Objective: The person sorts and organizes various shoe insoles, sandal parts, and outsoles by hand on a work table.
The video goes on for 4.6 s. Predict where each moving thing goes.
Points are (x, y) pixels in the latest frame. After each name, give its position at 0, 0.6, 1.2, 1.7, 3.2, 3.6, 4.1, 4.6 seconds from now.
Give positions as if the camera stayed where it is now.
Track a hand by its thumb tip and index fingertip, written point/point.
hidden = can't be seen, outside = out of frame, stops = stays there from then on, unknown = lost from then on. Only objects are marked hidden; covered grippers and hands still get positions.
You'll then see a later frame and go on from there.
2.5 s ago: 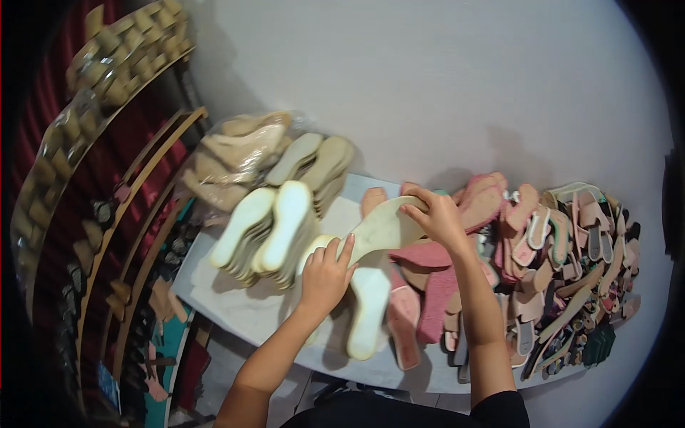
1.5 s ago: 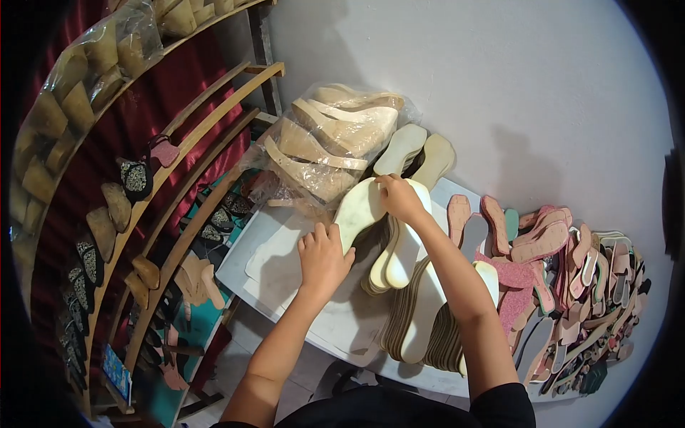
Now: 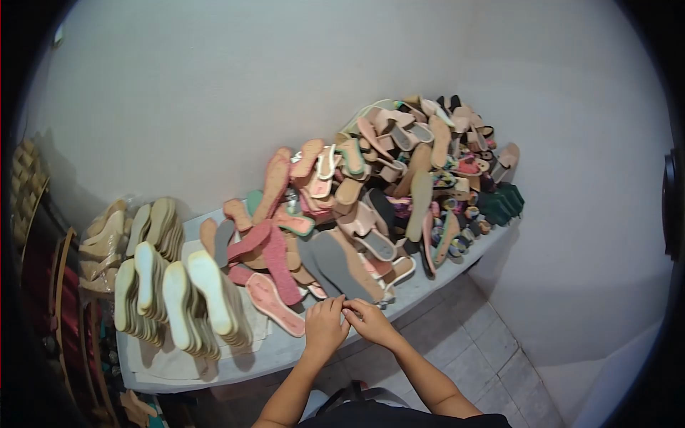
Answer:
beige sole with pink printed side: (420, 205) (431, 185) (459, 184) (458, 178) (463, 182) (462, 169) (459, 164) (452, 158)
cream sole with tan underside: (439, 141) (439, 141) (439, 141) (439, 141) (438, 192) (438, 178) (438, 184) (427, 182)
left hand: (346, 316)/(342, 298) (401, 248)/(396, 236) (428, 206)/(421, 203) (439, 199)/(432, 194) (435, 200)/(437, 199) (437, 190)/(436, 190) (425, 199)/(433, 200) (419, 194)/(429, 186)
right hand: (345, 312)/(343, 306) (408, 220)/(422, 204) (452, 200)/(430, 198) (456, 171)/(455, 167) (443, 204)/(438, 197) (462, 126)/(454, 134) (455, 139)/(450, 137) (457, 120)/(450, 127)

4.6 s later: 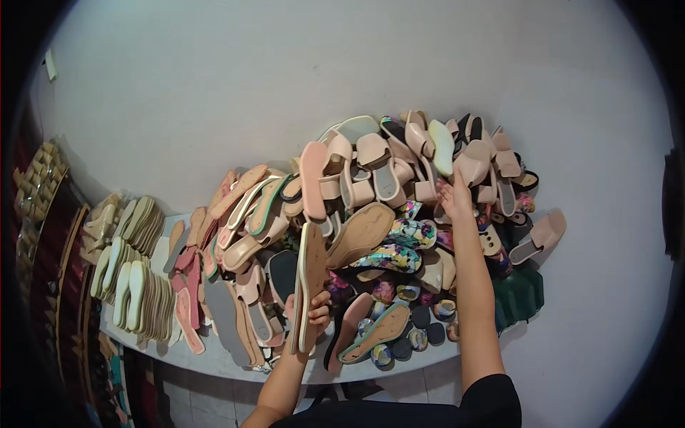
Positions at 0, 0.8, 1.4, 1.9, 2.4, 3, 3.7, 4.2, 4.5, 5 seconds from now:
beige sole with pink printed side: (300, 289) (310, 294) (303, 302) (256, 249) (250, 219) (255, 222) (226, 254) (210, 228) (236, 184) (271, 172)
cream sole with tan underside: (314, 284) (323, 274) (313, 276) (256, 212) (232, 186) (241, 181) (205, 214) (189, 191) (215, 153) (256, 135)
glossy pale yellow square-toe sole: (441, 148) (401, 241) (342, 264) (290, 212) (269, 188) (274, 194) (245, 218) (229, 187) (255, 150) (289, 149)
pair of cream soles: (351, 127) (351, 127) (351, 127) (351, 127) (325, 143) (322, 148) (349, 142) (264, 236) (261, 246) (247, 230)
left hand: (298, 295)/(318, 288) (304, 293)/(325, 287) (298, 306)/(312, 301) (252, 249)/(263, 248) (249, 220)/(254, 219) (253, 222)/(255, 221) (224, 255)/(228, 252) (204, 229)/(211, 225) (234, 185)/(240, 185) (269, 171)/(272, 173)
right hand: (456, 167)/(446, 174) (400, 281)/(397, 266) (336, 315)/(337, 296) (281, 274)/(281, 254) (354, 128)/(342, 120) (342, 134)/(337, 130) (343, 145)/(352, 135) (253, 223)/(262, 209) (339, 121)/(345, 119) (323, 142)/(323, 140)

